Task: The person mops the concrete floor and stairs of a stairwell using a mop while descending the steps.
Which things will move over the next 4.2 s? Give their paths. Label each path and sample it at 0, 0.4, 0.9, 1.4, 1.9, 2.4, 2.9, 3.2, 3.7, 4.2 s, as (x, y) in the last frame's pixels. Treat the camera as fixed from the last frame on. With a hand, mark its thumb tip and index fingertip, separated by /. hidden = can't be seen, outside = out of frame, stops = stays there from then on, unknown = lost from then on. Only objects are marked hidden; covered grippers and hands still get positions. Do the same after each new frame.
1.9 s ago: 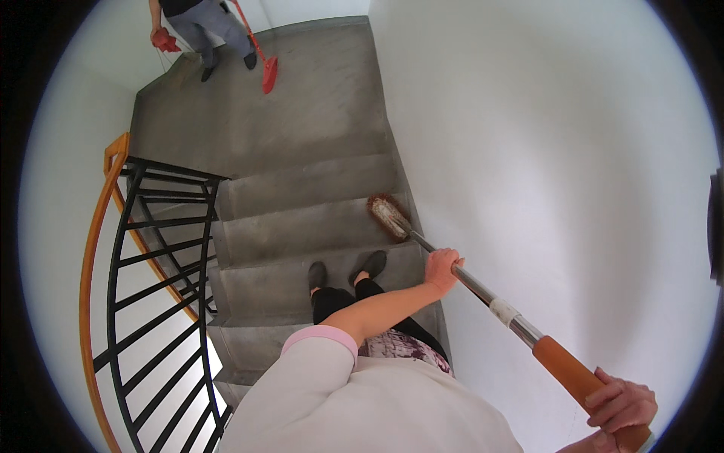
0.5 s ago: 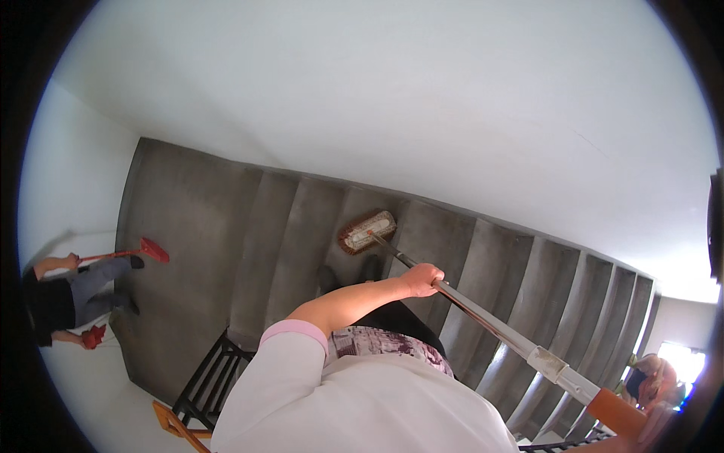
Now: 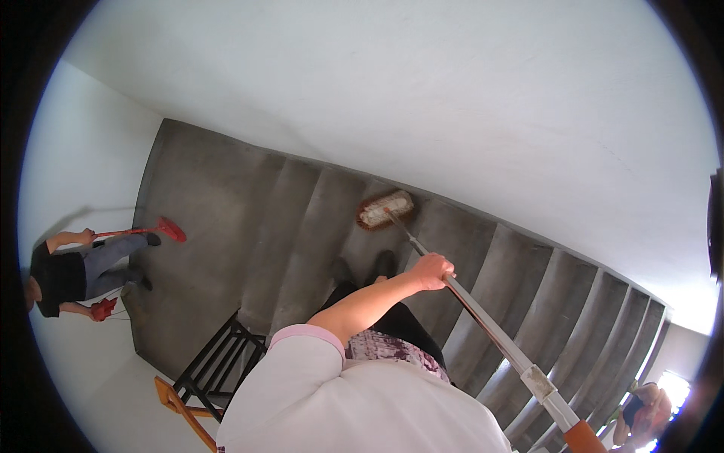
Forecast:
flat mop with metal pole and orange grip: (468, 302) (398, 282) (417, 226) (359, 212) (267, 283) (246, 298) (239, 272) (255, 304) (264, 217) (233, 223)
left hand: (446, 277)/(447, 275) (374, 255)/(363, 254) (406, 222)/(399, 220) (353, 209)/(345, 217) (282, 281)/(277, 282) (273, 284)/(267, 286) (269, 243)/(267, 249) (281, 298)/(279, 297) (306, 191)/(301, 200) (259, 196)/(252, 201)

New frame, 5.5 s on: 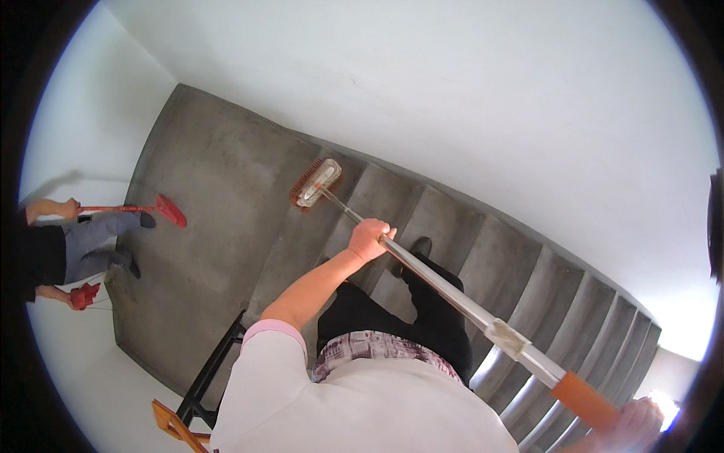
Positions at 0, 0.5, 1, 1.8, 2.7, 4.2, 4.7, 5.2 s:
flat mop with metal pole and orange grip: (424, 272) (484, 301) (455, 266) (394, 296) (376, 273) (382, 391) (393, 437) (394, 413)
left hand: (395, 236)/(382, 240) (462, 275)/(451, 274) (416, 229)/(407, 231) (373, 257)/(361, 256) (364, 237)/(360, 234) (358, 345)/(349, 344) (375, 412)/(371, 406) (398, 349)/(379, 346)

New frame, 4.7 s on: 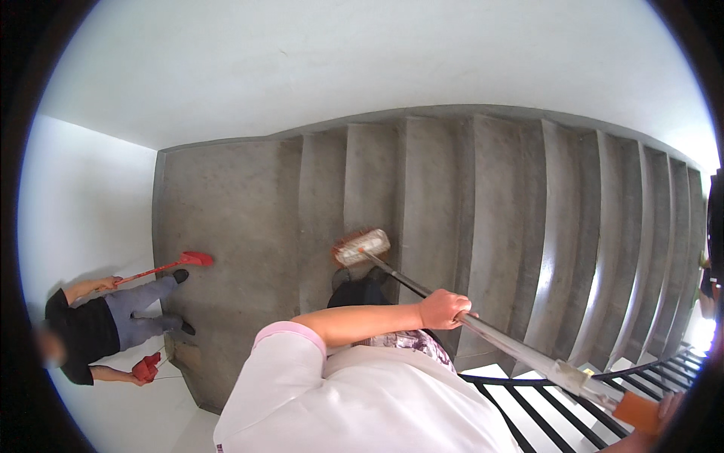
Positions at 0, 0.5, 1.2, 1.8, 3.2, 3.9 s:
flat mop with metal pole and orange grip: (496, 336) (479, 266) (411, 228) (344, 187) (354, 214) (361, 210)
left hand: (465, 316)/(458, 310) (454, 227)/(435, 233) (405, 221)/(391, 224) (346, 191)/(336, 200) (354, 217)/(344, 226) (354, 207)/(345, 212)

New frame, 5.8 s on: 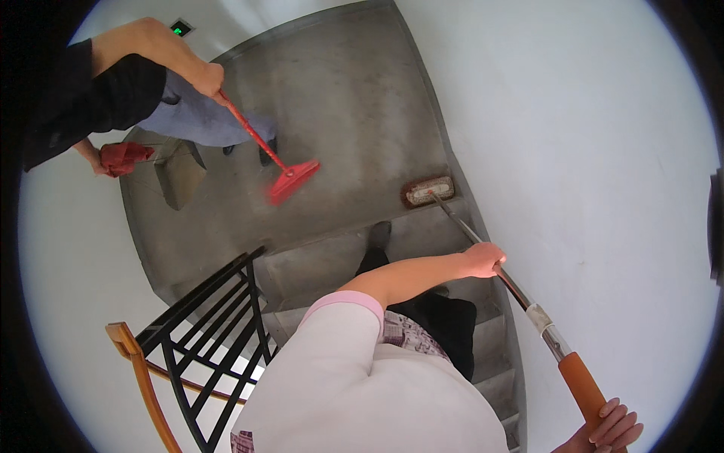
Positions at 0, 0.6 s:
flat mop with metal pole and orange grip: (512, 288) (484, 302)
left hand: (496, 267)/(492, 261) (462, 278)/(454, 277)
right hand: outside/(615, 448) (589, 446)/(595, 443)

